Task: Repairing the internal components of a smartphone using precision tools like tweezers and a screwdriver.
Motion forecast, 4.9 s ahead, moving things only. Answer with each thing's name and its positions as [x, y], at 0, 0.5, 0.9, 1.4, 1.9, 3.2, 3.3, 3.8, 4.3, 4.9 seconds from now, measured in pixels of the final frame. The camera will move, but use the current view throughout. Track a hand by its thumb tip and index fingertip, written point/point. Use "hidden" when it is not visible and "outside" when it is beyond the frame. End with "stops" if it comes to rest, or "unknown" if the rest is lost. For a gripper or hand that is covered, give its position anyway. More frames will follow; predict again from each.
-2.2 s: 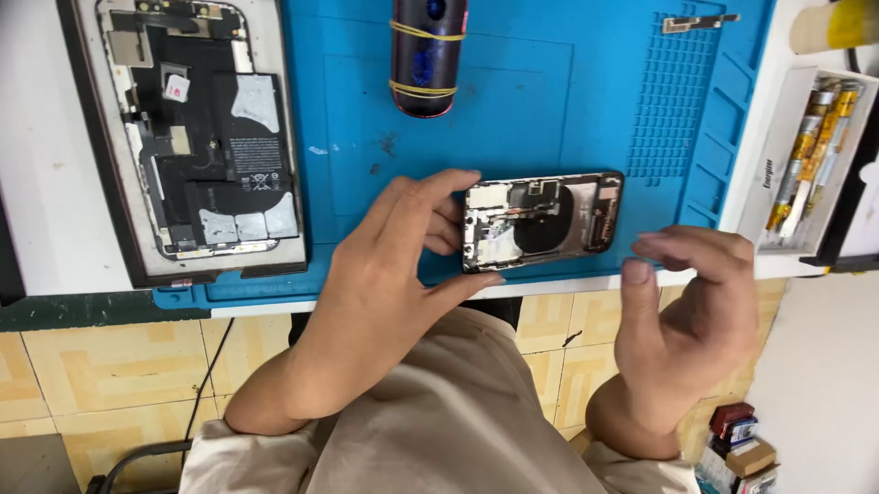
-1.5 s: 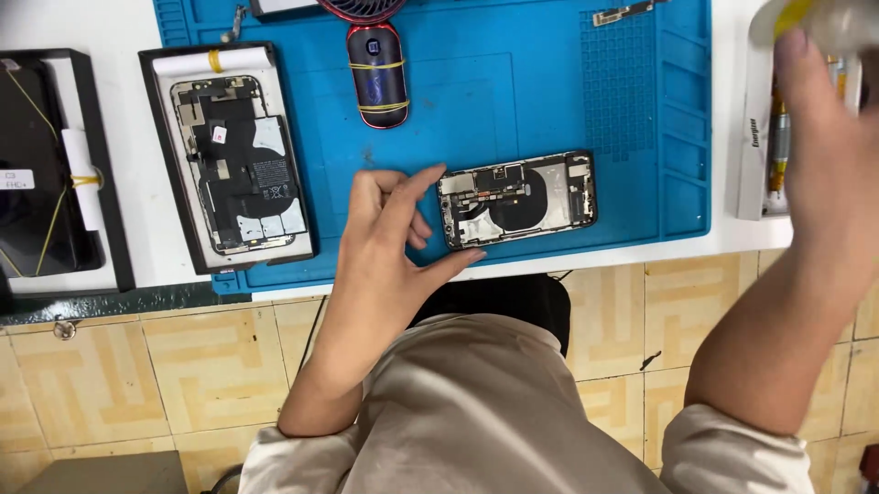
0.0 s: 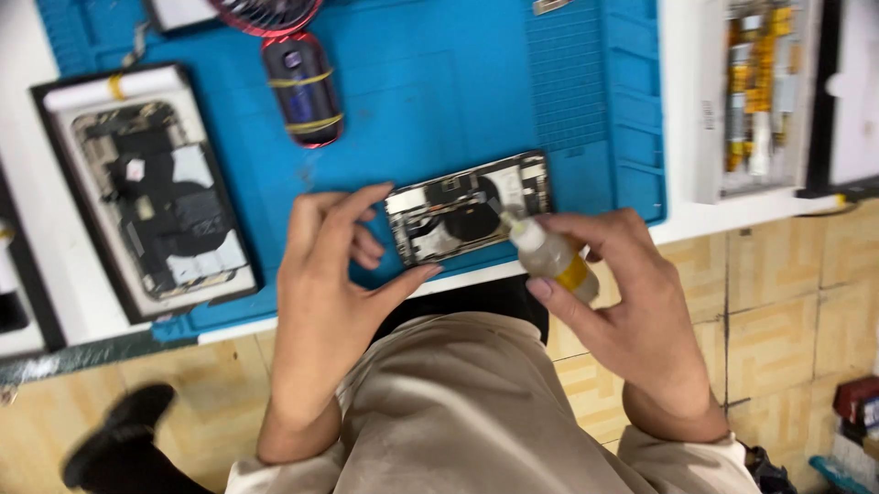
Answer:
opened smartphone chassis: [468, 210] [473, 214] [464, 212] [473, 212] [468, 221] [469, 204] [474, 198] [468, 189] stops
small dropper bottle with yellow tape: [552, 258] outside outside hidden hidden hidden hidden hidden hidden hidden
long metal tweezers: hidden [784, 111] [784, 111] [764, 104] [753, 103] [758, 289] [655, 339] [509, 305] [497, 296] [494, 296]
right hand: [533, 284]/[548, 225] outside [770, 158]/[789, 138] [757, 147]/[771, 120] [753, 139]/[764, 120] [821, 308]/[747, 296] [628, 335]/[625, 315] [482, 290]/[478, 275] [474, 283]/[471, 274] [472, 289]/[469, 274]

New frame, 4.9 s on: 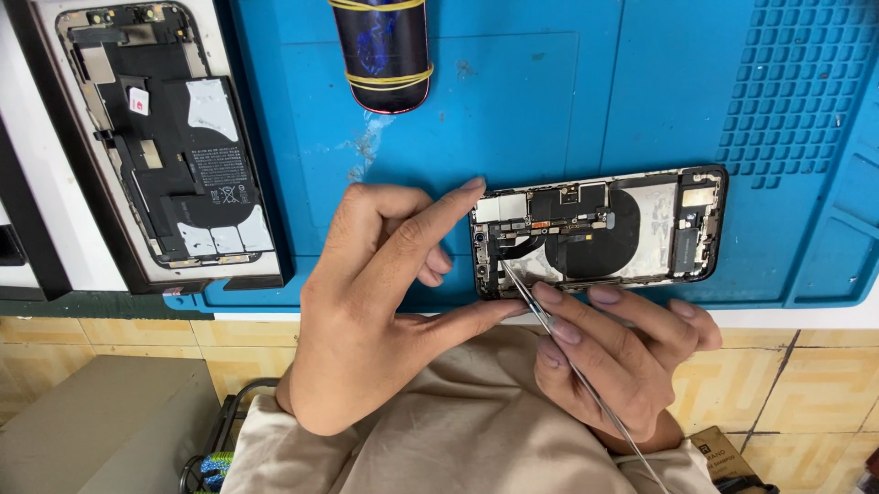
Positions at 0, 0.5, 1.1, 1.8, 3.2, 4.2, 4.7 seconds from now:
opened smartphone chassis: [599, 232] [598, 233] [601, 237] [603, 242] [592, 254] [590, 253] [585, 256]
long metal tweezers: [589, 383] [593, 386] [595, 390] [591, 386] [596, 413] [571, 434] [575, 439]
left hand: [515, 306]/[474, 195] [515, 303]/[474, 192] [516, 307]/[475, 197] [517, 312]/[481, 203] [519, 312]/[483, 214] stops
right hand: [554, 348]/[555, 328] [559, 351]/[558, 327] [557, 345]/[558, 322] [552, 340]/[561, 320] [540, 357]/[541, 323] [514, 344]/[518, 320] [512, 348]/[520, 319]

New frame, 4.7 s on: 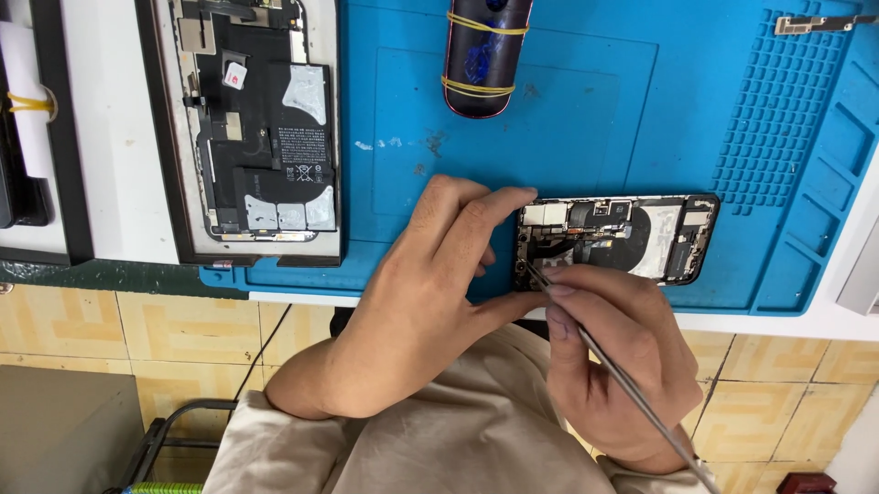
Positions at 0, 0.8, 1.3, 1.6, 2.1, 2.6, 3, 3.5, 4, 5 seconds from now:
opened smartphone chassis: [615, 242] [614, 241] [613, 239] [612, 239] [612, 240] [611, 240] [610, 239] [611, 239] [609, 240] [583, 244]
long metal tweezers: [624, 383] [631, 379] [647, 376] [672, 371] [673, 369] [676, 364] [673, 365] [649, 374] [653, 374] [544, 335]
right hand: [557, 315]/[562, 292] [564, 318]/[565, 294] [568, 307]/[565, 287] [581, 303]/[582, 285] [581, 300]/[579, 284] [583, 298]/[580, 283] [580, 297]/[577, 283] [571, 308]/[569, 292] [575, 306]/[571, 292] [577, 240]/[556, 225]

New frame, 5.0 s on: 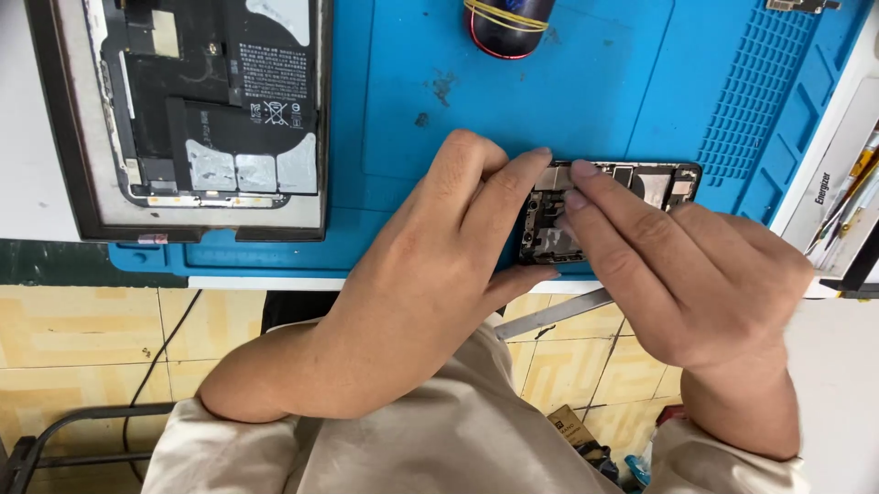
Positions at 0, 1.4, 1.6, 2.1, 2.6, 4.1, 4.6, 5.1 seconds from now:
opened smartphone chassis: [608, 213] [604, 212] [602, 212] [601, 211] [611, 213] [643, 210] stops
long metal tweezers: [563, 310] [562, 307] [561, 309] [556, 317] [716, 376] [675, 346] [668, 354] [664, 353]
left hand: [550, 276]/[544, 159] [555, 274]/[542, 158] [554, 273]/[542, 160] [553, 272]/[545, 159] [556, 278]/[545, 162] [569, 264]/[565, 169] stops
right hand: [603, 209]/[574, 193] [573, 193]/[570, 193] [579, 196]/[569, 190] [554, 206]/[567, 200] [677, 262]/[697, 247] [593, 280]/[597, 258] stops

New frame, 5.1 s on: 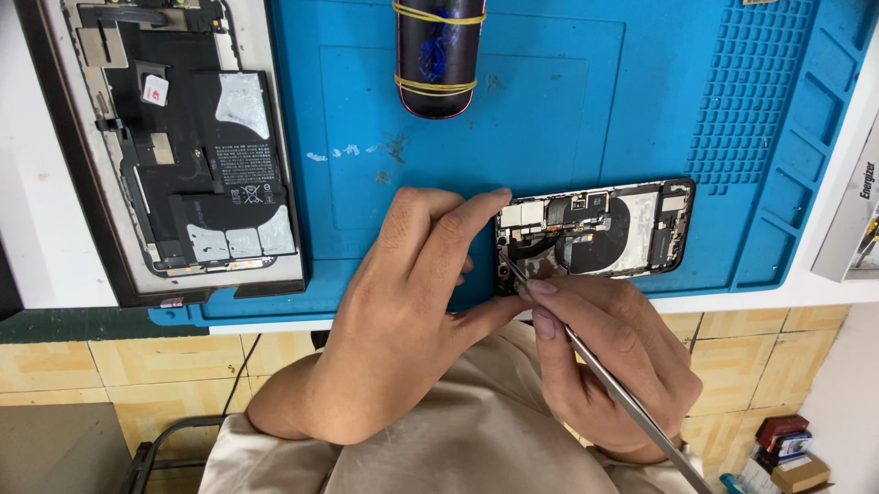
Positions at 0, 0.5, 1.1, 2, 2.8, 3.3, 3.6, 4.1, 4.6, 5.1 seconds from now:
opened smartphone chassis: [595, 235] [596, 234] [596, 232] [597, 232] [595, 231] [597, 232] [596, 232] [598, 231] [601, 229] [611, 227]
long metal tweezers: [614, 384] [620, 380] [614, 377] [632, 371] [623, 368] [624, 368] [629, 364] [619, 368] [593, 376] [645, 364]
right hand: [543, 308]/[542, 287] [549, 307]/[545, 286] [544, 304]/[541, 284] [551, 303]/[547, 280] [551, 302]/[542, 283] [556, 303]/[546, 280] [555, 299]/[545, 280] [551, 302]/[547, 279] [538, 335]/[543, 301] [602, 350]/[592, 315]

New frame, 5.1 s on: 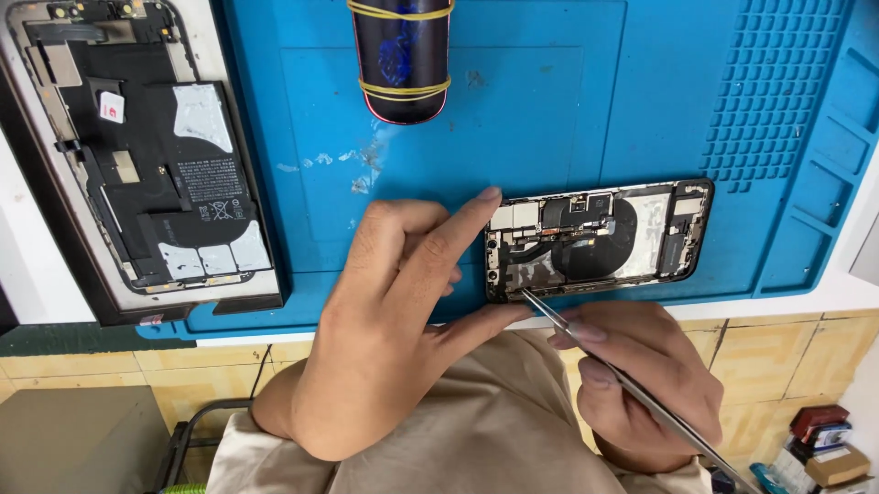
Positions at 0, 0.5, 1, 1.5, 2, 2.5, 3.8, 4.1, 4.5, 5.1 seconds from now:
opened smartphone chassis: [599, 242] [612, 236] [611, 235] [609, 238] [613, 266] [607, 274] [709, 358] [607, 277] [548, 314] [556, 287]
long metal tweezers: [636, 391] [617, 383] [628, 375] [634, 378] outside outside outside stops
left hand: [521, 307]/[490, 203] [517, 301]/[494, 201] [517, 302]/[494, 200] [515, 305]/[492, 202] [519, 323]/[507, 213] [513, 329]/[597, 182] [675, 436]/[733, 381] [597, 344]/[559, 319] [566, 387]/[506, 366] [520, 379]/[539, 374]
right hand: [592, 371]/[584, 330] [564, 351]/[568, 319] [573, 342]/[577, 311] [574, 344]/[577, 309] outside outside outside outside outside [843, 212]/outside

